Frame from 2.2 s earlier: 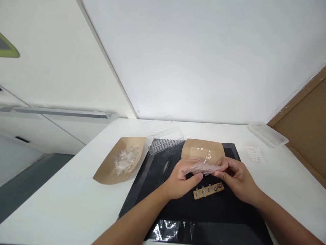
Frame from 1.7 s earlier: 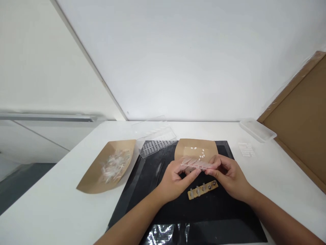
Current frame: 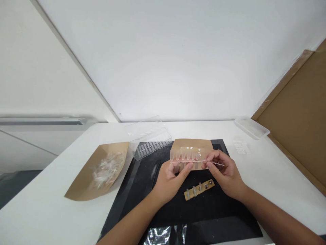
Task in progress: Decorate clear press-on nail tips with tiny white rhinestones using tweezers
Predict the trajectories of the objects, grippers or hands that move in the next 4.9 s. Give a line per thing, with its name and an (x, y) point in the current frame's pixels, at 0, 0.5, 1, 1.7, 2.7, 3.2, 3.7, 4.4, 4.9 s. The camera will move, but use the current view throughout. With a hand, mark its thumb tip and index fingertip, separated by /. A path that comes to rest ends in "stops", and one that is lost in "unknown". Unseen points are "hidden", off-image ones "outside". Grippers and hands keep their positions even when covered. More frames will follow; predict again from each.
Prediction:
right hand: (208, 163)/(208, 163) (208, 161)/(209, 160) (202, 173)/(203, 164) (201, 171)/(205, 157) (204, 166)/(204, 161) (201, 167)/(200, 156) (204, 165)/(200, 160) (201, 169)/(199, 162) (201, 168)/(199, 164)

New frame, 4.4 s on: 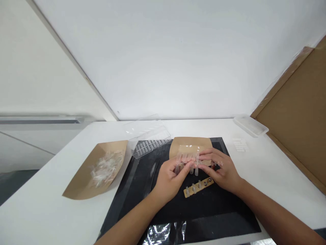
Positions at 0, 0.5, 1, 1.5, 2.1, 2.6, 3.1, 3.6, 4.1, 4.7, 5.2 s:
strip of clear nail tips: (194, 162) (194, 162) (194, 162) (193, 160) (192, 161) (189, 158) (182, 150) (191, 159) stops
left hand: (192, 162)/(194, 166) (192, 163)/(195, 165) (192, 163)/(194, 164) (189, 160)/(192, 160) (190, 162)/(192, 164) (187, 159)/(188, 158) (182, 152)/(183, 152) (191, 158)/(192, 161) (194, 161)/(195, 168) (190, 161)/(192, 164) (190, 162)/(193, 160)
right hand: (201, 166)/(198, 159) (200, 166)/(198, 161) (200, 166)/(198, 164) (200, 168)/(198, 160) (199, 170)/(197, 160) (202, 166)/(202, 150) (225, 142)/(223, 144) (207, 166)/(203, 157) (207, 163)/(201, 161) (212, 155)/(209, 154) (205, 162)/(203, 162)

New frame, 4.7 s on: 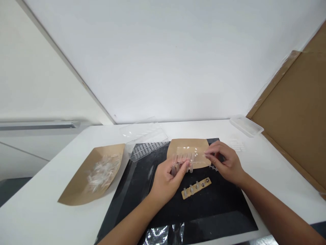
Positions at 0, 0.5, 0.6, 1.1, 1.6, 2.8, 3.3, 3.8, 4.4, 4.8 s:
strip of clear nail tips: (188, 161) (190, 160) (190, 159) (203, 140) (236, 125) hidden hidden hidden hidden hidden
slim black nail file: hidden hidden hidden hidden hidden (152, 176) (163, 143) (189, 155) stops
single clear nail tip: hidden hidden hidden hidden hidden (208, 150) (205, 149) (199, 152) stops
left hand: (186, 162)/(189, 165) (187, 163)/(190, 162) (187, 163)/(190, 162) (188, 164)/(190, 157) (186, 163)/(190, 162) (150, 177)/(144, 184) (162, 147)/(161, 143) (185, 159)/(187, 155) (187, 160)/(191, 156) (188, 162)/(193, 156)
right hand: (208, 156)/(205, 154) (201, 163)/(200, 162) (201, 163)/(201, 163) (215, 140)/(216, 140) (234, 130)/(235, 131) (212, 152)/(209, 151) (210, 151)/(206, 150) (201, 154)/(199, 154) (201, 154)/(201, 156) (203, 153)/(203, 157)

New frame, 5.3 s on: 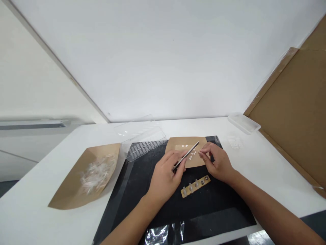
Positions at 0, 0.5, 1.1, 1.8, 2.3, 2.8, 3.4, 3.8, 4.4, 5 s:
slim black nail file: (186, 155) (190, 158) (192, 161) (193, 162) (194, 163) (193, 162) (191, 156) (189, 156) (191, 159) (192, 158)
left hand: (185, 160)/(189, 153) (189, 173)/(194, 169) (198, 190)/(196, 172) (197, 190)/(193, 180) (196, 189)/(195, 183) (198, 187)/(195, 180) (185, 163)/(189, 157) (184, 161)/(189, 155) (187, 164)/(191, 158) (188, 165)/(193, 159)
right hand: (201, 153)/(202, 155) (206, 155)/(200, 154) (208, 188)/(204, 175) (206, 186)/(205, 181) (205, 183)/(205, 183) (205, 183)/(203, 181) (209, 155)/(203, 155) (208, 153)/(207, 151) (202, 155)/(205, 161) (203, 155)/(208, 163)

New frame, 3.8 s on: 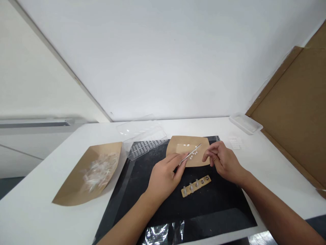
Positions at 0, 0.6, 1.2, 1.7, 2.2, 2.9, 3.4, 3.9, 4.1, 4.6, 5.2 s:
left hand: (185, 160)/(190, 154) (187, 163)/(191, 158) stops
right hand: (209, 152)/(208, 151) (203, 155)/(206, 161) (203, 155)/(209, 163) (203, 154)/(211, 163) (204, 154)/(211, 162) (204, 153)/(210, 161) (204, 152)/(207, 157) (204, 154)/(210, 162) stops

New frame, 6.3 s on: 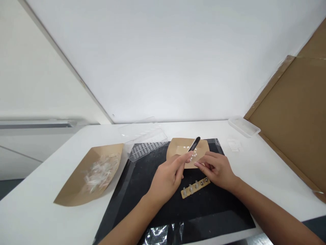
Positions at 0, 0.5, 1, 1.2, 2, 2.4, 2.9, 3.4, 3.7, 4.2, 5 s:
slim black nail file: (192, 150) (199, 158) (195, 155) (195, 154) (192, 154) (192, 155) (190, 156) (190, 155) stops
single clear nail tip: (196, 163) (194, 169) (193, 168) (193, 166) (195, 151) (193, 155) (191, 157) (191, 156) (194, 149) (190, 153) (192, 154)
left hand: (183, 162)/(192, 154) (190, 172)/(197, 169) (189, 169)/(195, 167) (189, 169)/(194, 168) (190, 161)/(193, 161) (189, 162)/(194, 167) (188, 161)/(192, 169) (188, 161)/(191, 169) (187, 161)/(190, 169) (186, 161)/(190, 169) (187, 161)/(192, 167)
right hand: (197, 164)/(200, 168) (195, 171)/(199, 174) (194, 170)/(197, 168) (194, 167)/(194, 167) (197, 151)/(199, 158) (196, 151)/(199, 158) (194, 151)/(199, 158) (194, 150)/(198, 158) (194, 148)/(199, 156) (192, 150)/(197, 157) (193, 152)/(198, 159)

